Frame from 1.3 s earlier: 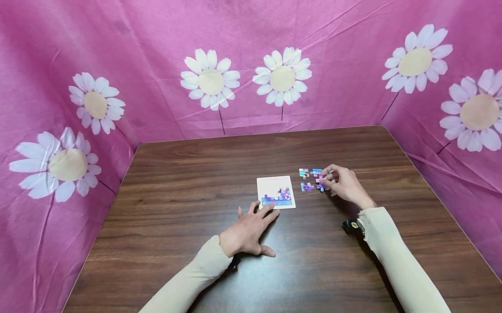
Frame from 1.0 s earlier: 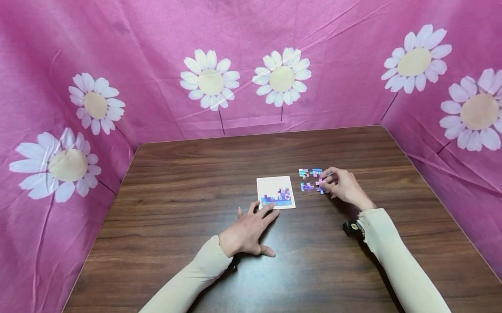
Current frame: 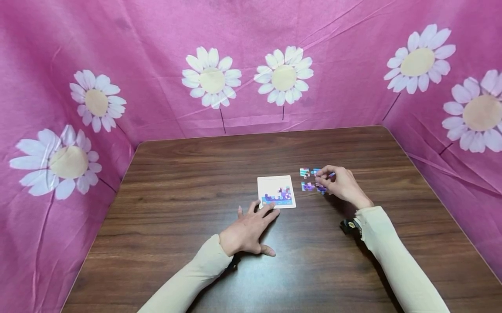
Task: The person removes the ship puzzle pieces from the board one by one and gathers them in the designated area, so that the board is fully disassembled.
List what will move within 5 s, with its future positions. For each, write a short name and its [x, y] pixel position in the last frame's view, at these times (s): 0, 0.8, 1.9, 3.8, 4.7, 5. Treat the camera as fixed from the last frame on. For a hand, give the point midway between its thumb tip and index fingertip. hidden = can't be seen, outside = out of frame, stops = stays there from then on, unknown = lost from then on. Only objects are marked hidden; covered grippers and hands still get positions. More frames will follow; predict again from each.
right hand: [324, 179] [309, 171] [289, 186] [291, 193] stops

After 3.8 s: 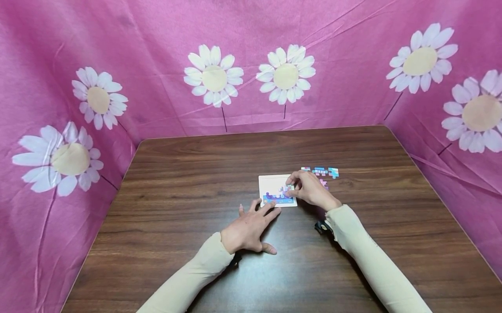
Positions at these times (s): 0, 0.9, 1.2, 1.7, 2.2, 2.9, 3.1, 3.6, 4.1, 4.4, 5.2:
purple and white edge puzzle piece: [286, 189] [287, 190] [287, 189] [291, 185] [302, 180] [331, 177] [333, 180] [336, 185] stops
right hand: [292, 192] [289, 194] [289, 191] [293, 183] [307, 179] [334, 178] [340, 180] [344, 184] [343, 186] [343, 185] [313, 181]

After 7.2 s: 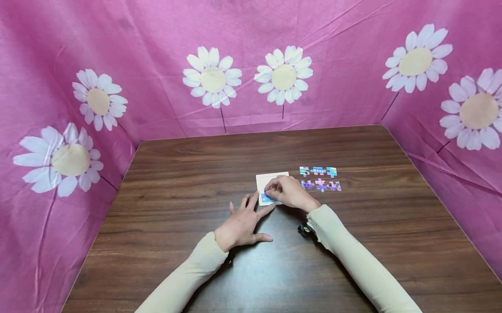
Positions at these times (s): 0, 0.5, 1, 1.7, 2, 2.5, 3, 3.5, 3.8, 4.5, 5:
turquoise and purple corner puzzle piece: [266, 197] [266, 196] [268, 195] [278, 192] [289, 192] [303, 194] [307, 197] stops
right hand: [271, 193] [271, 193] [271, 196] [282, 190] [293, 189] [309, 191] [313, 195] [314, 196] [313, 195] [300, 186] [287, 186]

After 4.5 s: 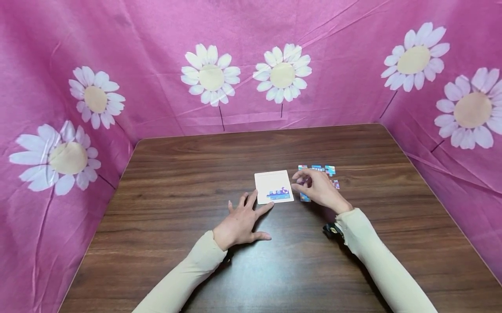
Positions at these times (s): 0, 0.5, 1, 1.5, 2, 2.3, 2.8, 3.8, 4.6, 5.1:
blue edge puzzle piece: [275, 196] [275, 196] [275, 196] [275, 195] [274, 195] [275, 194] [275, 194] [300, 189] [318, 192] [320, 195]
right hand: [299, 184] [286, 185] [284, 187] [282, 191] [281, 191] [284, 191] [286, 192] [308, 188] [327, 191] [329, 194]

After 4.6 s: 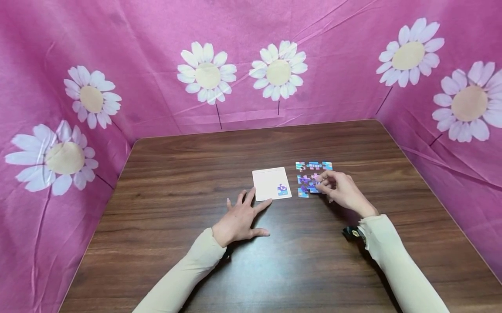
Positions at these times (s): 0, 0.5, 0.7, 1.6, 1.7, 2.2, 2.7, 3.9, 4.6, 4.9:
right hand: [324, 187] [327, 190] [328, 191] [323, 186] [321, 184] [302, 179] [292, 179] [285, 187] [281, 188] [281, 188]

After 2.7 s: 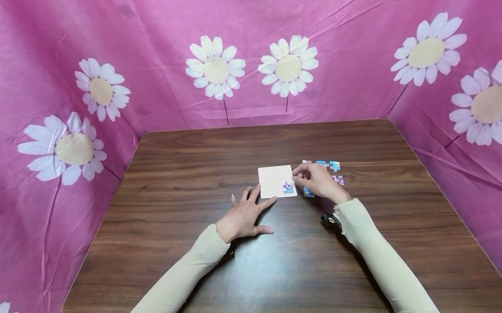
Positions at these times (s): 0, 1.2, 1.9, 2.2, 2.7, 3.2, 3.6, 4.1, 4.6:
blue, purple and white corner puzzle piece: [288, 188] [288, 189] [283, 189] [282, 188] [287, 185] [304, 185] [320, 186] [337, 189] hidden
right hand: [299, 178] [291, 186] [287, 187] [287, 187] [293, 182] [312, 180] [326, 181] [344, 185] unknown

